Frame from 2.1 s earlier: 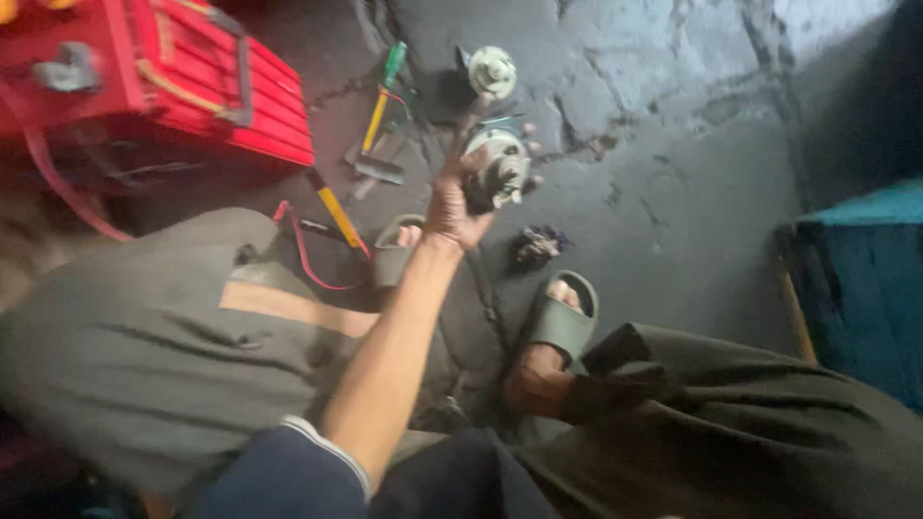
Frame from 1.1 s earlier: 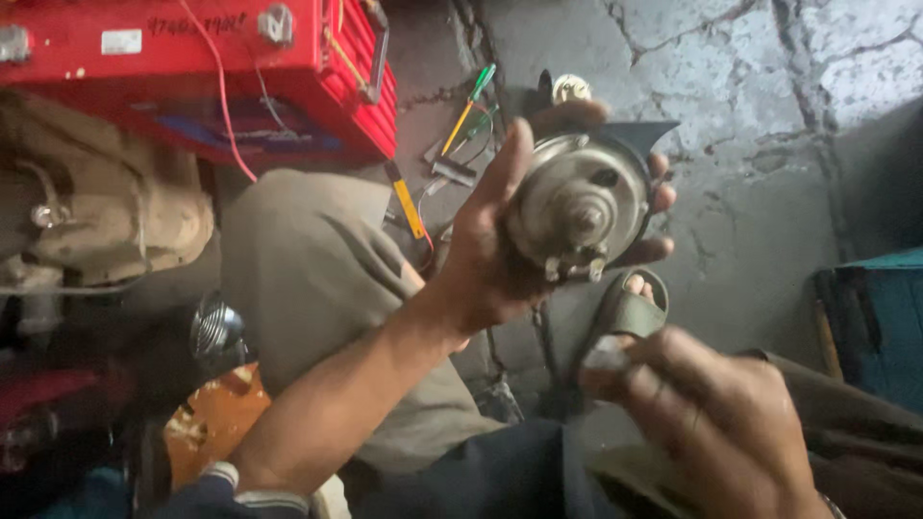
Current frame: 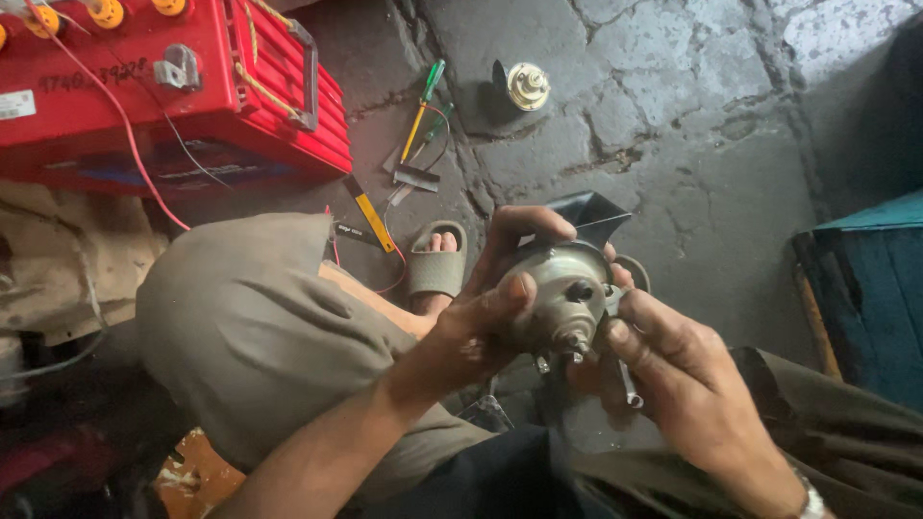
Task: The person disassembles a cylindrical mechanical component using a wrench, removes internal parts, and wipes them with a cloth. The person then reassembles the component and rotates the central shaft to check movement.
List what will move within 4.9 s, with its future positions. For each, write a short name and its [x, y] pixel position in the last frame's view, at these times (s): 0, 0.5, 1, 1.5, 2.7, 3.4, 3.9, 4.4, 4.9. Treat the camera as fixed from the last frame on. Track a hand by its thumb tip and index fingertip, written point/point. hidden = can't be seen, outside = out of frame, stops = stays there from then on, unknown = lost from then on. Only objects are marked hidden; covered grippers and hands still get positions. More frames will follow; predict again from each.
metal horn with black plastic trumpet: [558, 288] [524, 301] [525, 292] [523, 286] [536, 325] [537, 293] [537, 275] [549, 273] [591, 287]
small steel wrench: [620, 350] [613, 310] [593, 300] [588, 308] [596, 294] [634, 283] [667, 274] [725, 294] [699, 256]
left hand: [530, 286]/[565, 246] [515, 243]/[567, 250] [475, 254]/[544, 227] [457, 249]/[532, 225] [540, 311]/[597, 270] [542, 375]/[577, 337] [567, 315]/[581, 246] [583, 308]/[589, 244] [624, 337]/[622, 244]
right hand: [618, 335]/[595, 329] [639, 334]/[633, 320] [606, 316]/[603, 337] [605, 327]/[596, 335] [620, 319]/[603, 274] [581, 370]/[584, 362] [689, 304]/[668, 287] [735, 294]/[673, 240] [734, 234]/[679, 258]

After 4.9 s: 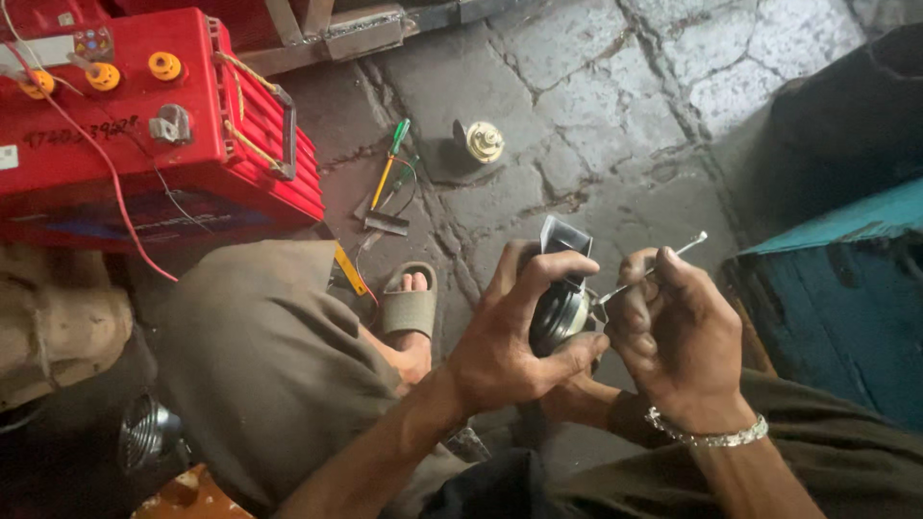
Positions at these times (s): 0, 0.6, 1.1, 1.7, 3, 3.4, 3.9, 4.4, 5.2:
small steel wrench: [649, 271] [646, 272] [703, 288] [678, 379] [657, 279] [652, 384] [659, 275] [774, 311] [662, 266]
left hand: [594, 346]/[585, 263] [583, 353]/[573, 277] [583, 346]/[574, 276] [586, 355]/[577, 284] [578, 339]/[579, 283] [581, 338]/[573, 281] [585, 338]/[583, 293] [582, 330]/[569, 279] [596, 339]/[603, 260]
right hand: [675, 252]/[633, 274] [654, 262]/[617, 280] [672, 281]/[636, 301] [646, 323]/[620, 330] [666, 265]/[631, 289] [627, 323]/[605, 323] [669, 256]/[646, 279] [677, 303]/[640, 317] [679, 250]/[643, 274]

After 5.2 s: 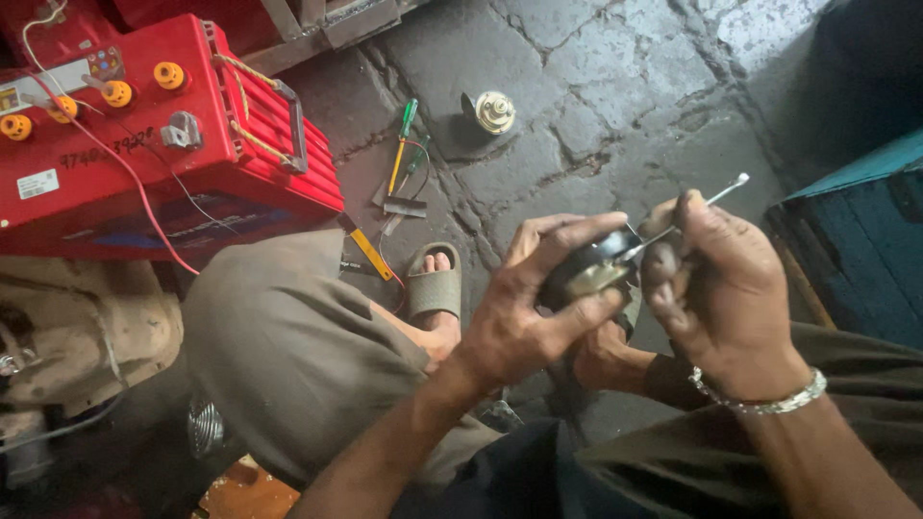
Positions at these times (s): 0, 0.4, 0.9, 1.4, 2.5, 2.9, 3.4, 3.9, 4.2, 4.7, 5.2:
metal horn with black plastic trumpet: [591, 270] [587, 266] [590, 263] [591, 267] [594, 267] [592, 269] [594, 282] [589, 266] [567, 250] [580, 263] [599, 290]
small steel wrench: [681, 221] [694, 233] [610, 335] [730, 218] [684, 306] [689, 222] [693, 223] [674, 230] [651, 248] [722, 219] [682, 224]
left hand: [612, 304]/[613, 220] [609, 293]/[600, 215] [603, 309]/[597, 222] [609, 302]/[599, 220] [608, 299]/[603, 222] [609, 295]/[600, 222] [630, 314]/[621, 231] [631, 297]/[586, 201] [553, 232]/[563, 205] [598, 309]/[571, 209] [608, 330]/[606, 231]
right hand: [699, 202]/[660, 232] [668, 230]/[636, 243] [600, 298]/[604, 280] [654, 234]/[633, 254] [607, 285]/[621, 283] [658, 229]/[635, 256] [697, 213]/[667, 238] [699, 210]/[673, 231] [675, 225]/[649, 249] [730, 205]/[689, 235] [689, 204]/[667, 235]

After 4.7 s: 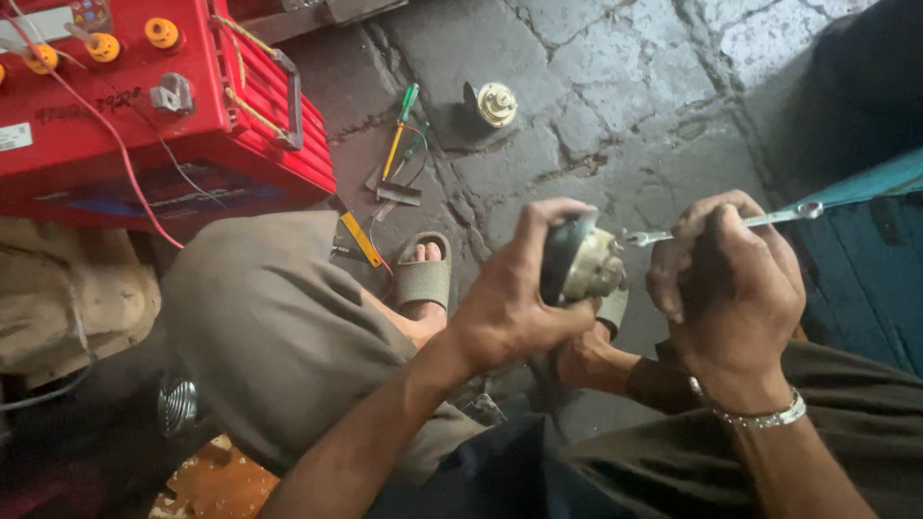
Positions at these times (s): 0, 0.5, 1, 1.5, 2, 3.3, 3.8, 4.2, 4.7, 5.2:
metal horn with black plastic trumpet: [580, 261] [597, 289] [597, 289] [601, 294] [584, 275] [601, 292] [595, 280] [585, 274] [580, 287] [594, 311]
small steel wrench: [725, 225] [684, 228] [626, 336] [677, 229] [594, 351] [691, 230] [695, 260] [669, 273] [704, 244] [682, 235]
left hand: [594, 308]/[575, 206] [603, 330]/[609, 230] [594, 338]/[598, 241] [606, 338]/[606, 237] [593, 326]/[596, 223] [607, 336]/[609, 234] [600, 331]/[603, 229] [581, 316]/[591, 222] [601, 340]/[596, 233] [583, 385]/[605, 234]
right hand: [735, 212]/[692, 240] [692, 208]/[668, 238] [599, 302]/[615, 280] [682, 215]/[661, 233] [576, 328]/[592, 300] [698, 214]/[671, 242] [700, 244]/[657, 261] [676, 260]/[640, 257] [715, 230]/[669, 257] [740, 201]/[678, 245]

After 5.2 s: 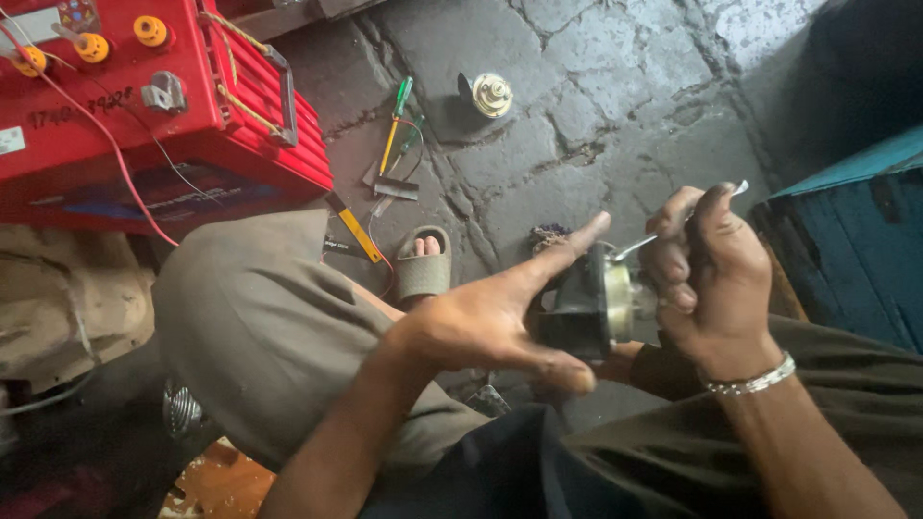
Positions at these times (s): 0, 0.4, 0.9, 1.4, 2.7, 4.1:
metal horn with black plastic trumpet: [591, 301] [575, 259] [572, 261] [568, 260] [560, 256] [501, 229]
small steel wrench: [678, 222] [682, 213] [664, 220] [669, 272] [660, 259] [530, 232]
left hand: [581, 376]/[600, 224] [555, 232]/[590, 206] [573, 251]/[594, 231] [569, 250]/[581, 230] [559, 244]/[572, 231] [491, 205]/[482, 205]
right hand: [735, 186]/[674, 233] [735, 186]/[669, 215] [703, 183]/[658, 223] [653, 234]/[632, 244] [655, 249]/[621, 245] [527, 227]/[520, 229]

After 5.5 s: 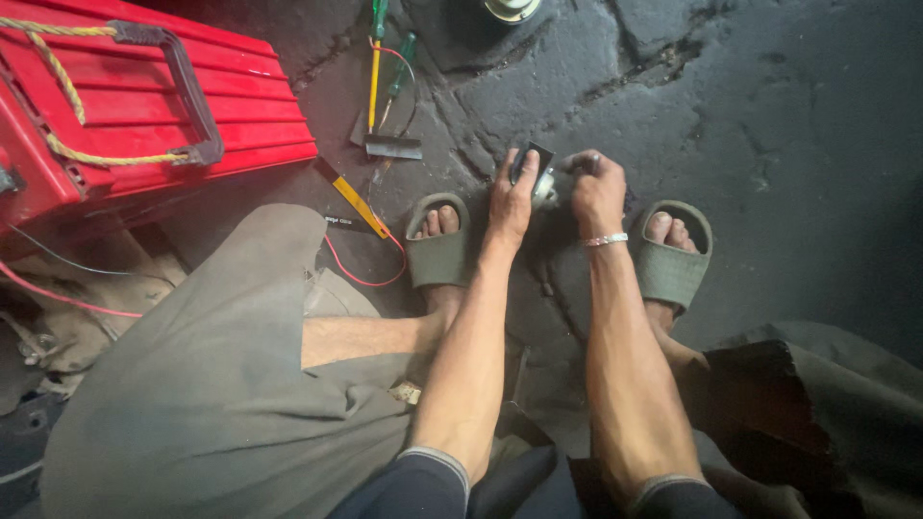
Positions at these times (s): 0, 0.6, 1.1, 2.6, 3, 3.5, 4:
small steel wrench: [580, 169] [584, 174] [585, 172] [599, 178] [598, 177] [604, 178] [600, 167]
left hand: [527, 154]/[524, 149] [532, 147]/[534, 151] [539, 140]/[538, 145] [549, 143]/[540, 151] [549, 142]/[539, 150] [563, 137]/[521, 150] [563, 180]/[500, 167]
right hand: [578, 178]/[562, 166] [567, 181]/[561, 167] [571, 181]/[563, 168] [579, 180]/[580, 163] [581, 179]/[585, 162] [584, 178]/[589, 159] [581, 173]/[584, 152]

